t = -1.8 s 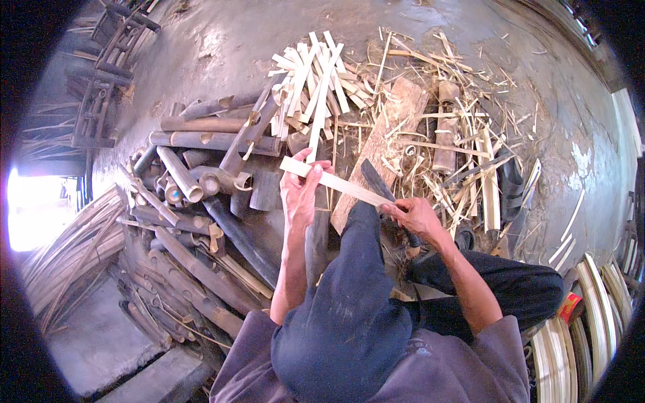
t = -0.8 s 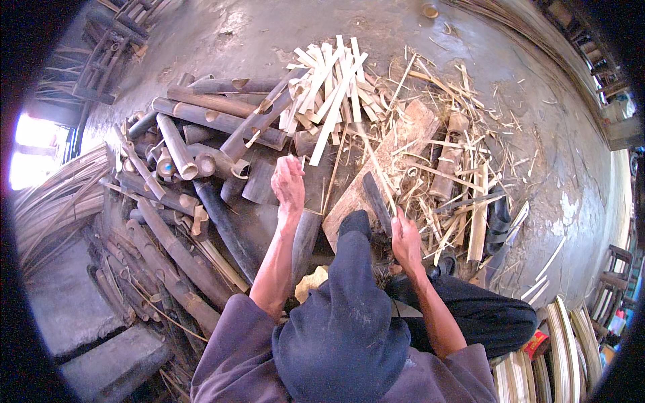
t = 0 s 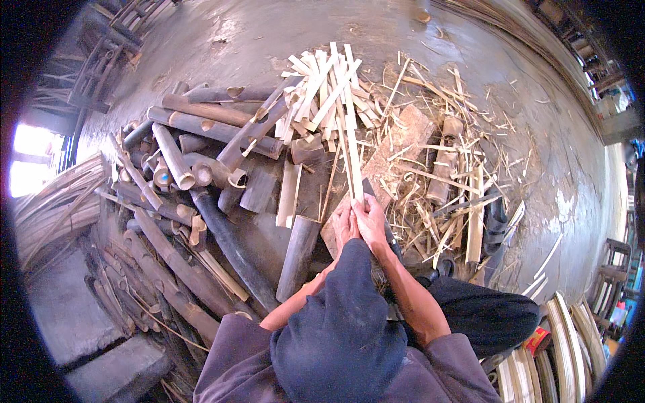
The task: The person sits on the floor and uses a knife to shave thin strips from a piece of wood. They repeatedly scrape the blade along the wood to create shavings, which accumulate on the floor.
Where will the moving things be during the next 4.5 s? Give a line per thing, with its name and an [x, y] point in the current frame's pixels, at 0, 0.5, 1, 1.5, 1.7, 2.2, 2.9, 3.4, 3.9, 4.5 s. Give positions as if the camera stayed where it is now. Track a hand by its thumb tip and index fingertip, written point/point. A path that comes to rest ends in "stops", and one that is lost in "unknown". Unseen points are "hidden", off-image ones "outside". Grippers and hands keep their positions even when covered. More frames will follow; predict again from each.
long knife with black handle: [381, 217] [381, 217] [381, 217] [381, 217] [381, 217] [381, 217] [381, 217] [394, 203] [398, 207] [426, 193]
flat pale bamboo strip: [355, 159] [338, 157] hidden hidden hidden hidden hidden hidden hidden hidden
wide split bamboo section: [475, 219] [475, 219] [475, 219] [475, 219] [474, 221] [474, 227] [412, 169] [298, 150] [395, 153] [347, 149]
left hand: [355, 209]/[348, 202] [342, 150]/[345, 148] [324, 168]/[317, 158] [351, 206]/[351, 200] [351, 200]/[354, 194] [347, 214]/[349, 210] [404, 173]/[413, 147] [283, 136]/[275, 128] [400, 179]/[381, 124] [308, 113]/[296, 116]
right hand: [357, 200]/[360, 195] [366, 218]/[373, 205] [425, 214]/[423, 213] [491, 331]/[484, 348] [484, 189]/[480, 187] [469, 242]/[473, 243] [457, 184]/[424, 216] [404, 240]/[412, 227] [396, 232]/[406, 214] [409, 225]/[419, 214]

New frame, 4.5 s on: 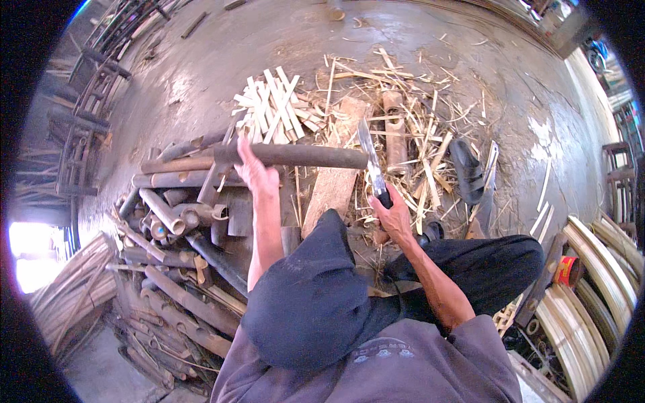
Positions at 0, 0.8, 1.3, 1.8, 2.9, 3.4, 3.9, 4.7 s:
long knife with black handle: [374, 166] [355, 118] [359, 115] [339, 127] [345, 110] [405, 101] [378, 183] [299, 205]
wide split bamboo section: [292, 156] [350, 151] [324, 140] [341, 159] [343, 120] [383, 114] [347, 117] [347, 117]
narrow bamboo strip with dark skin: hidden hidden hidden hidden hidden [344, 122] [260, 96] [310, 185]
left hand: [246, 138]/[242, 145] [352, 170]/[342, 136] [332, 146]/[325, 143] [348, 160]/[345, 151] [341, 161]/[328, 136] [347, 133]/[345, 129] [276, 103]/[287, 108] [310, 216]/[312, 217]
right hand: [371, 202]/[380, 189] [362, 173]/[375, 148] [379, 173]/[377, 149] [363, 171]/[355, 160] [360, 153]/[366, 144] [413, 140]/[420, 137] [379, 205]/[388, 205] [341, 209]/[348, 197]

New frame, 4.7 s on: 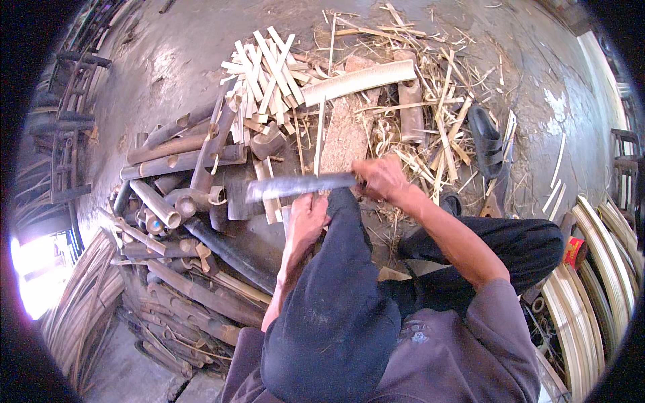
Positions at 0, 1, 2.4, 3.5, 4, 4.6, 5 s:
long knife with black handle: [307, 184] [345, 109] [374, 116] [387, 104] [380, 121] [370, 146] [305, 169]
narrow bamboo strip with dark skin: [319, 161] [334, 196] [322, 179] [312, 185] [321, 167] [282, 146] [287, 153]
left hand: [321, 197]/[322, 197] [318, 202]/[329, 194] [309, 207]/[319, 191] [318, 219]/[319, 200] [311, 224]/[315, 203] [274, 137]/[267, 126] [229, 155]/[239, 152]
right hand: [355, 186]/[362, 171] [382, 137]/[387, 127] [399, 139]/[406, 133] [399, 136]/[404, 131] [400, 131]/[406, 126] [389, 184]/[389, 162] [337, 201]/[341, 187]

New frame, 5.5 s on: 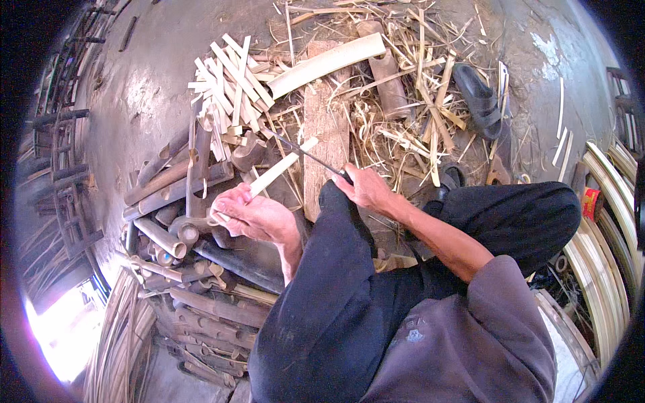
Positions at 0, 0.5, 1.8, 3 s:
long knife with black handle: [312, 157] [284, 187] [333, 162] [345, 103]
narrow bamboo strip with dark skin: [267, 178] [268, 179] [264, 185] [244, 123]
left hand: [214, 206]/[235, 204] [217, 209]/[235, 204] [217, 211]/[229, 197] [269, 141]/[250, 121]
right hand: [332, 188]/[341, 181] [325, 204]/[335, 194] [356, 174]/[367, 170] [371, 171]/[367, 114]

